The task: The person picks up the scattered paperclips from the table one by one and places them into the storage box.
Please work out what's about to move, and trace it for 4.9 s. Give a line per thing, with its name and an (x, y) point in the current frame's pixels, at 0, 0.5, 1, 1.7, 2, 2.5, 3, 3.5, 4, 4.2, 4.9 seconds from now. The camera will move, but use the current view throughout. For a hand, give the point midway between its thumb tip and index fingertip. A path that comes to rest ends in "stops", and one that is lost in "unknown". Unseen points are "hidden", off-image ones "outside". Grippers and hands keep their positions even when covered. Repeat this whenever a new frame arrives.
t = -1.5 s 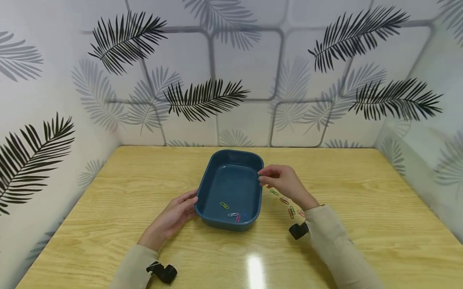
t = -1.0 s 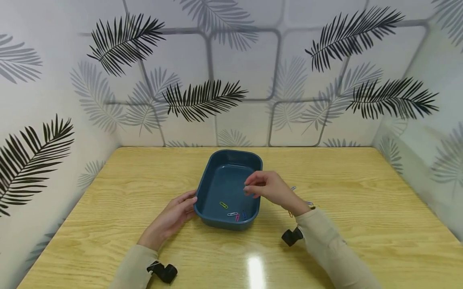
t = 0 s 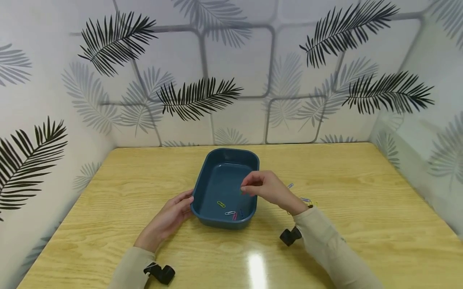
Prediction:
green paperclip: (242, 193) (242, 193) (239, 215) stops
white paperclip: hidden hidden hidden (287, 192) (287, 192) (287, 192) (287, 192) (283, 185) (275, 177) (270, 179) (254, 186)
right hand: (242, 186) (242, 185) (246, 182) (271, 172) (279, 178) (283, 187) (283, 189) (280, 181) (272, 174) (268, 176) (253, 181)

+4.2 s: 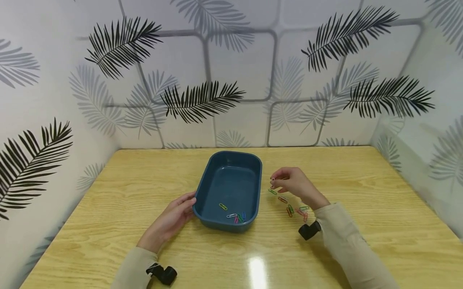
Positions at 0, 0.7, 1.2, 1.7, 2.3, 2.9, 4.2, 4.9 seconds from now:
white paperclip: (272, 181) (256, 188) (246, 196) (246, 202) (244, 221) stops
right hand: (270, 178) (255, 183) (246, 192) (247, 190) (247, 189) (268, 172) (309, 199) (310, 198)

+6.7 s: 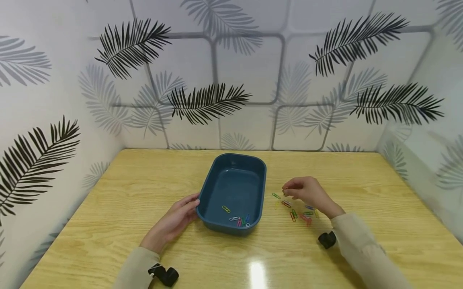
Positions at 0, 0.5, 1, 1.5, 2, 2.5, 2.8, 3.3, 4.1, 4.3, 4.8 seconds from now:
yellow paperclip: (284, 193) (271, 192) (262, 196) (252, 196) (251, 216) stops
right hand: (281, 187) (269, 189) (261, 192) (252, 192) (252, 192) (256, 189) (259, 179) (277, 175) (270, 190) stops

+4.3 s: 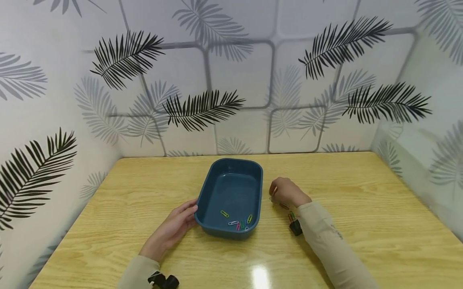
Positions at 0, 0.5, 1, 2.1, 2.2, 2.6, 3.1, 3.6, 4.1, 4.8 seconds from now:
green paperclip: (273, 198) (273, 197) (274, 194) (268, 201) (267, 199) (258, 200) (247, 195) (237, 201) (236, 204) (243, 213)
right hand: (269, 192) (271, 192) (271, 188) (266, 193) (265, 193) (257, 194) (245, 190) (237, 196) (236, 198) (243, 186)

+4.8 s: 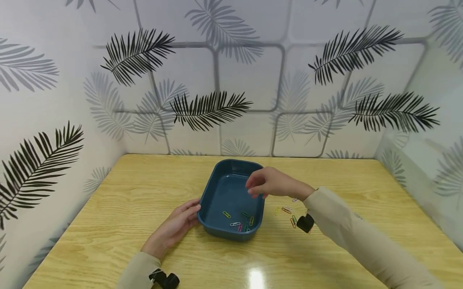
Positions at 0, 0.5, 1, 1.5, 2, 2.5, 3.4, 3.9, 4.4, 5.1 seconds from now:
blue paperclip: hidden (311, 214) (311, 214) (311, 214) (311, 214) (308, 210) (302, 201) (288, 199) (273, 209) (264, 201)
right hand: (247, 188) (263, 180) (277, 177) (297, 185) (305, 205) (304, 205) (298, 197) (284, 196) (270, 202) (264, 197)

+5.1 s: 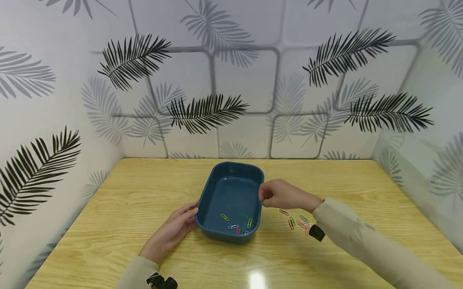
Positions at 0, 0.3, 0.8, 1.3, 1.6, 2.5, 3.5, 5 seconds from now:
blue paperclip: (261, 203) (255, 202) (249, 200) (247, 202) (241, 220) stops
light blue paperclip: (293, 200) (293, 200) (293, 200) (293, 200) (293, 200) (293, 200) (292, 199) (283, 196)
right hand: (262, 199) (256, 197) (248, 195) (246, 195) (246, 195) (280, 179) (288, 195) (280, 188)

